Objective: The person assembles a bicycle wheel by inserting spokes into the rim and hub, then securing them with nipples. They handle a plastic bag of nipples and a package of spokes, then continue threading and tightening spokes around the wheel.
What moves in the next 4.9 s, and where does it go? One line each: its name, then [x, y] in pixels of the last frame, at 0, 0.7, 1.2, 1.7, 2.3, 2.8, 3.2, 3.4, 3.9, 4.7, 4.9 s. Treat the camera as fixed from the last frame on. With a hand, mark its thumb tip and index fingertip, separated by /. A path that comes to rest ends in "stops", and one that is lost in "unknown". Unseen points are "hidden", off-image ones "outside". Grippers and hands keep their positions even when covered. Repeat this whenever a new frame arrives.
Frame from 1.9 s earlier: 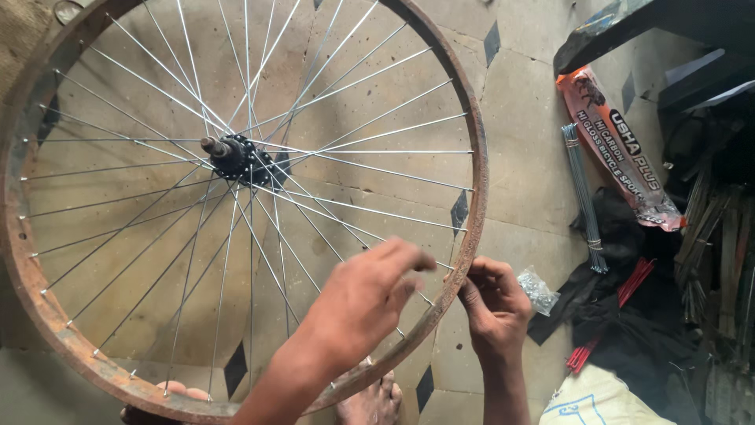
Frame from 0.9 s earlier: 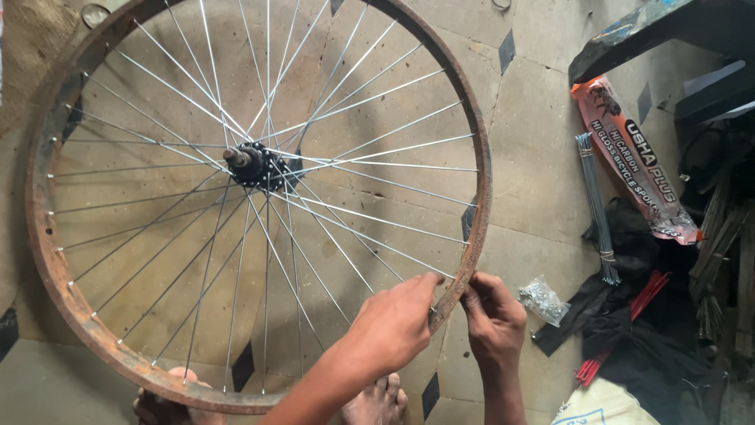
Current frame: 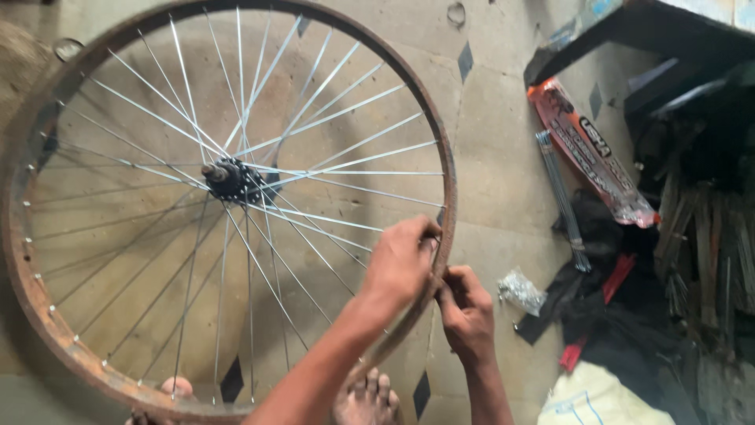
rusty spoked bicycle wheel: [230, 182] [197, 186] [205, 185] [222, 166] stops
small clear bag of spoke nipples: [520, 292] [520, 292] [520, 292] [520, 292] [517, 285] [517, 296] [548, 251] [525, 218] [492, 251] [507, 259] [511, 261]
left hand: [432, 236]/[434, 226] [390, 278]/[386, 274] [399, 277]/[383, 264] [700, 131]/[703, 130] [499, 282]/[495, 264] [527, 280]/[541, 254] [576, 237]/[569, 243] [572, 200]/[561, 208] [544, 219]/[521, 251] [548, 233]/[538, 255] [554, 238]/[541, 260]
right hand: [441, 281]/[439, 274] [450, 70]/[459, 38] [459, 62]/[454, 54] [447, 294]/[449, 280] [529, 306]/[539, 282] [543, 308]/[541, 292] [543, 307]/[545, 300] [518, 305]/[540, 295] [502, 306]/[513, 280] [543, 288]/[549, 279] [548, 280]/[555, 272]

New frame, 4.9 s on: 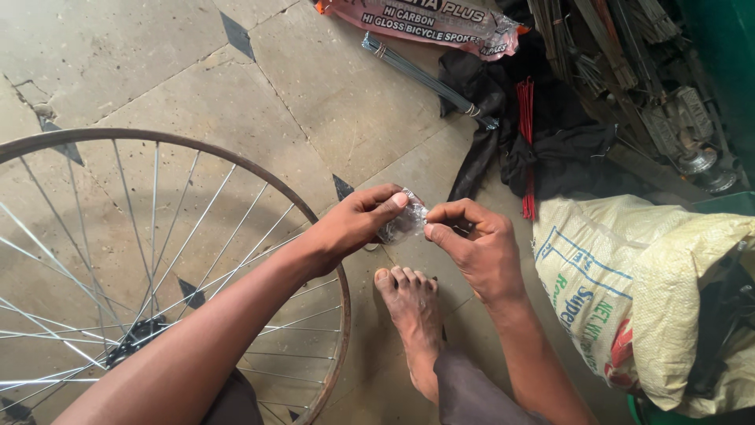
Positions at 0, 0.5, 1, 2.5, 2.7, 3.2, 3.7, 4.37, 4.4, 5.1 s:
small clear bag of spoke nipples: [403, 218] [409, 221] [410, 220] [423, 224] [421, 226] [422, 229] [411, 211] [408, 216] [408, 215] [398, 218]
left hand: [405, 197]/[417, 211] [411, 200]/[425, 211] [414, 202]/[427, 212] [416, 194]/[444, 212] [415, 196]/[443, 212] [420, 201]/[447, 217] [402, 178]/[427, 194] [402, 187]/[424, 204] [402, 188]/[425, 204] [396, 191]/[418, 207]
right hand: [428, 230]/[430, 218] [433, 229]/[437, 217] [434, 234]/[435, 217] [451, 243]/[451, 225] [453, 243]/[455, 225] [449, 244]/[461, 222] [505, 205]/[503, 189] [436, 234]/[439, 217] [434, 233]/[438, 216] [428, 212]/[432, 206]

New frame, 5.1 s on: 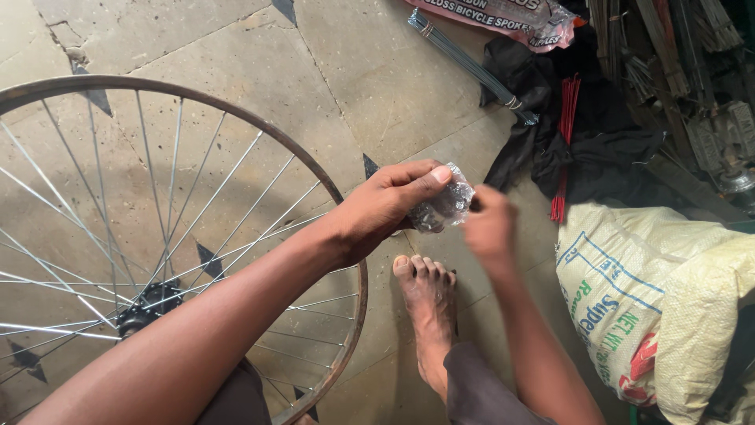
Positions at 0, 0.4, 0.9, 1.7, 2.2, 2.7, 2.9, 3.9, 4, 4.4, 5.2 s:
small clear bag of spoke nipples: [442, 201] [443, 196] [444, 202] [457, 195] [446, 202] [449, 202] [442, 193] [433, 187] [440, 189] [438, 190] [429, 188]
left hand: [445, 172]/[463, 192] [442, 170]/[464, 187] [442, 174]/[466, 188] [454, 196]/[482, 188] [443, 181]/[470, 183] [460, 185]/[465, 192] [450, 163]/[458, 182] [437, 158]/[459, 174] [440, 160]/[464, 178] [439, 161]/[467, 174] [433, 158]/[459, 174]
right hand: [458, 202]/[463, 196] [474, 211]/[485, 190] [473, 211]/[489, 193] [535, 200]/[524, 194] [463, 213]/[468, 204] [446, 240]/[440, 228] [439, 228]/[443, 226] [486, 207]/[490, 191] [484, 208]/[491, 191] [481, 203]/[483, 183] [439, 245]/[432, 230]

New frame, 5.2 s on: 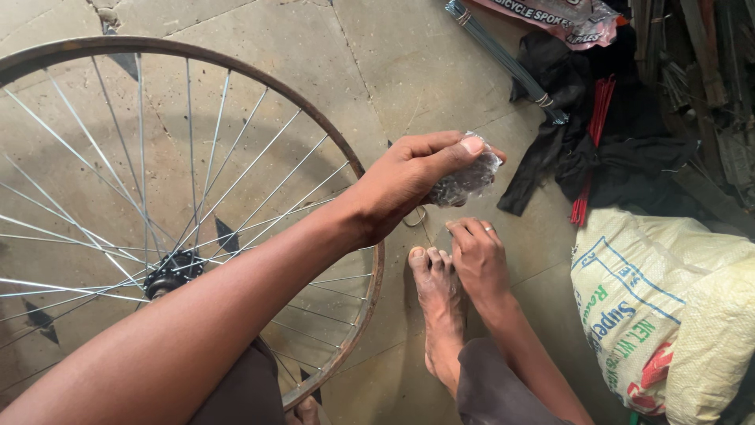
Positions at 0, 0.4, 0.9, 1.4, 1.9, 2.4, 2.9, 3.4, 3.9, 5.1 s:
small clear bag of spoke nipples: [465, 176] [466, 176] [476, 182] [479, 191] [475, 188] [473, 193] [488, 203] [493, 208] [522, 205] [503, 226]
silver spoke nipple: [449, 224] [472, 215] [519, 195] hidden hidden hidden hidden hidden hidden hidden
silver spoke nipple: [462, 231] [462, 231] [462, 231] [462, 231] [486, 219] [507, 209] [518, 204] hidden hidden hidden
left hand: [474, 144]/[496, 164] [478, 145]/[499, 165] [482, 155]/[503, 170] [488, 167]/[506, 186] [482, 161]/[504, 178] [484, 168]/[504, 187] [496, 179]/[514, 200] [504, 186]/[522, 199] [510, 217]/[527, 199] [497, 249]/[506, 222]
right hand: [457, 238]/[451, 223] [455, 248]/[452, 238] [524, 208]/[566, 173] [507, 208]/[544, 167] [446, 243]/[450, 237] [520, 223]/[533, 206] [510, 215]/[532, 196] [503, 222]/[535, 199] [551, 214]/[575, 191] [512, 244]/[521, 229]

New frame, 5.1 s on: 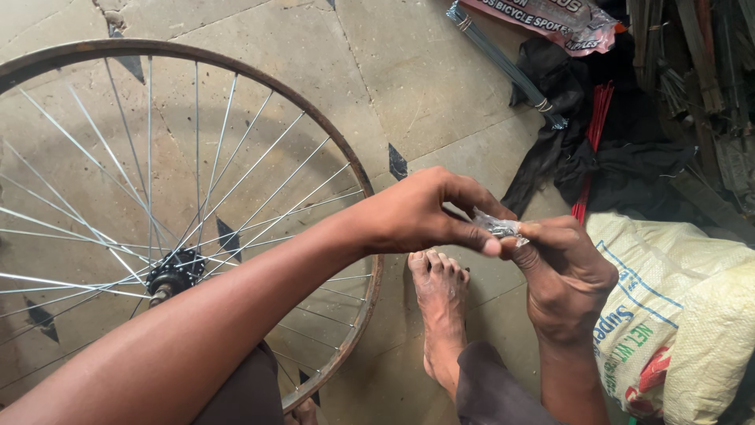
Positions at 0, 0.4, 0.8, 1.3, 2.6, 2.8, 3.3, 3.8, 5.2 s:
small clear bag of spoke nipples: [500, 228] [492, 215] [462, 195] [469, 203] [490, 193] [483, 171] [568, 227] hidden [413, 159]
orange and pink Usha Plus spoke package: [543, 18] [543, 18] [543, 18] [543, 18] [543, 18] [543, 18] [543, 18] [543, 18] [491, 17]
rubber band: hidden hidden hidden hidden hidden [459, 213] [540, 216] hidden hidden
left hand: [494, 250]/[502, 224] [488, 208]/[494, 198] [461, 177]/[462, 175] [469, 205]/[475, 193] [474, 181]/[472, 173] [469, 159]/[464, 156] [531, 212]/[532, 203] [491, 217]/[531, 189] [424, 155]/[430, 138]
right hand: [509, 245]/[517, 231] [513, 224]/[508, 213] [424, 228]/[415, 214] [498, 231]/[499, 194] [474, 210]/[539, 154] [475, 271]/[499, 227] [729, 248]/[635, 187] [542, 312]/[541, 179] [535, 44]/[542, 20]

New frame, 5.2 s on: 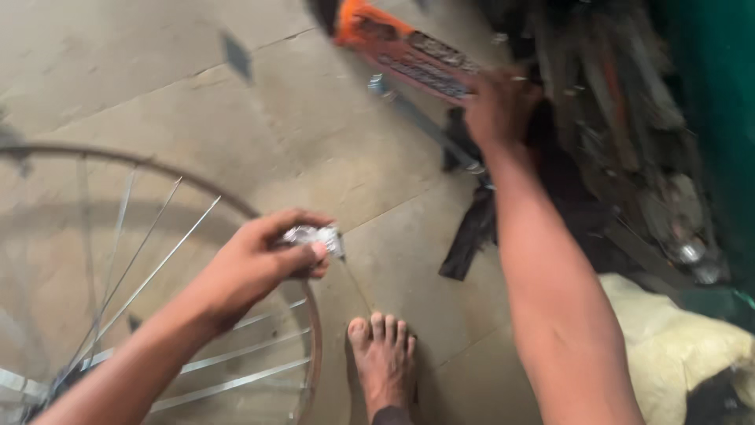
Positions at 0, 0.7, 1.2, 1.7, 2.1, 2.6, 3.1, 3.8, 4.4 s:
small clear bag of spoke nipples: [316, 241] [311, 238] [369, 275] [331, 301] [320, 286] [346, 283] hidden hidden hidden
orange and pink Usha Plus spoke package: [415, 59] [416, 43] [480, 153] [419, 190] [342, 172] [397, 176] [355, 177] [342, 331] [297, 402]
left hand: [325, 240]/[338, 213] [315, 249]/[328, 223] [361, 293]/[377, 260] [344, 319]/[348, 296] [332, 304]/[336, 287] [319, 284]/[318, 226] [341, 303]/[355, 248] [375, 390]/[367, 403] [331, 366]/[347, 234]
right hand: [459, 88]/[464, 65] [471, 81]/[488, 39] [431, 196]/[446, 193] [426, 210]/[418, 215] [331, 329]/[329, 294] [350, 308]/[339, 263] [360, 269]/[390, 255] [403, 302]/[452, 255] [402, 379]/[392, 351]

